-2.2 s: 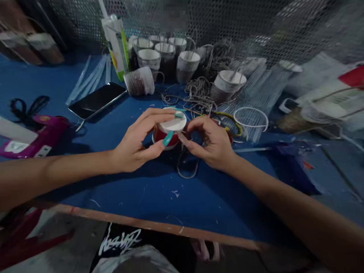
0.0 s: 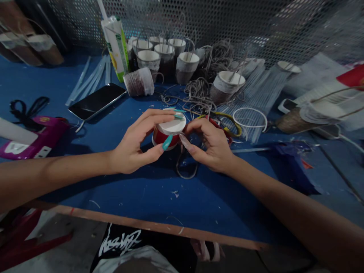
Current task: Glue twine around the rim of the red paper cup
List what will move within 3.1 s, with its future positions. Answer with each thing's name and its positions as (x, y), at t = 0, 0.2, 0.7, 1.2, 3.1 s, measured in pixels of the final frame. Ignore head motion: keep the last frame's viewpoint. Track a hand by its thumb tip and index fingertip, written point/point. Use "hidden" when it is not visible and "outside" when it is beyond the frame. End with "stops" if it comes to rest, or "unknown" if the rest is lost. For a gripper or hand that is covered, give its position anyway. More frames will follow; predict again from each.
left hand: (166, 147)/(180, 121) (167, 146)/(179, 122) (161, 145)/(181, 122) (165, 143)/(180, 121) (136, 112)/(154, 111)
right hand: (182, 143)/(186, 137) (182, 142)/(186, 137) (185, 141)/(187, 138) (180, 141)/(184, 137) (233, 85)/(229, 120)

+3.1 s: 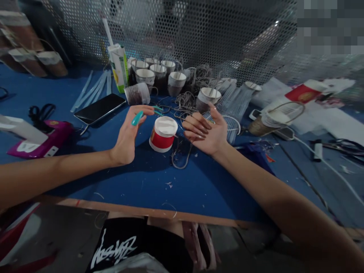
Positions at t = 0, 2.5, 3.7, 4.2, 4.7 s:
blue hot glue gun: (258, 157) (310, 139) hidden hidden (224, 151)
left hand: (139, 116)/(152, 116) (166, 149)/(164, 123) (168, 148)/(167, 117) (168, 150)/(167, 116) (167, 147)/(163, 111)
right hand: (210, 99)/(209, 124) (277, 140)/(285, 151) unknown

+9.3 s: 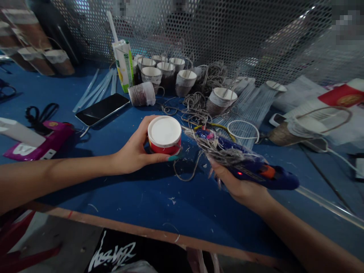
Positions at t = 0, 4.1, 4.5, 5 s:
red paper cup: (165, 136) (162, 144) stops
left hand: (170, 159)/(168, 119) (159, 153)/(170, 130) stops

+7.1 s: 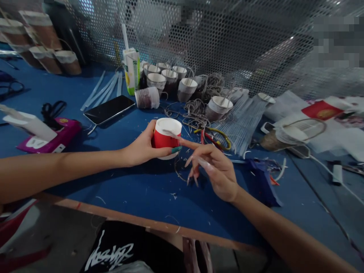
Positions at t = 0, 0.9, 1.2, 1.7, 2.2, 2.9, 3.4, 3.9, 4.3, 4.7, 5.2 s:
strand of twine: (176, 163) (176, 164) (177, 164) (176, 165) (176, 165) (177, 165) (178, 165) (178, 165) (179, 165) (183, 164) (184, 164)
left hand: (174, 149)/(167, 128) (174, 154)/(172, 130) (174, 154)/(171, 130) (174, 154)/(171, 131) (174, 154)/(171, 130) (174, 154)/(175, 127) (173, 156)/(173, 129) (174, 156)/(173, 130) (174, 156)/(176, 128) (172, 157)/(177, 129) (171, 159)/(178, 134)
right hand: (201, 162)/(193, 161) (206, 162)/(193, 166) (208, 160)/(196, 165) (209, 163)/(195, 166) (210, 161)/(196, 163) (215, 155)/(201, 163) (223, 156)/(205, 163) (219, 161)/(200, 163) (219, 156)/(200, 165) (225, 154)/(205, 162) (238, 152)/(222, 155)

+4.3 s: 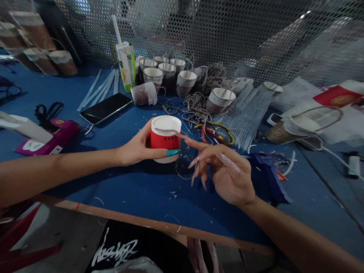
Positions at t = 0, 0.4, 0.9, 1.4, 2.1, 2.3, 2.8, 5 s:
red paper cup: (166, 139) (166, 140) (167, 142) (168, 143) (164, 144) (164, 145) (163, 145) (152, 118)
strand of twine: (177, 162) (181, 161) (183, 162) (182, 162) (181, 163) (181, 163) (181, 161) (179, 130)
left hand: (172, 153)/(174, 124) (170, 155)/(175, 125) (169, 156)/(176, 130) (168, 158)/(178, 129) (169, 166)/(177, 134) (168, 165)/(177, 134) (166, 165)/(177, 136) (164, 130)/(150, 99)
right hand: (219, 152)/(199, 162) (226, 150)/(204, 159) (240, 146)/(222, 150) (236, 154)/(209, 158) (236, 150)/(208, 158) (238, 146)/(210, 156) (233, 140)/(214, 150) unknown

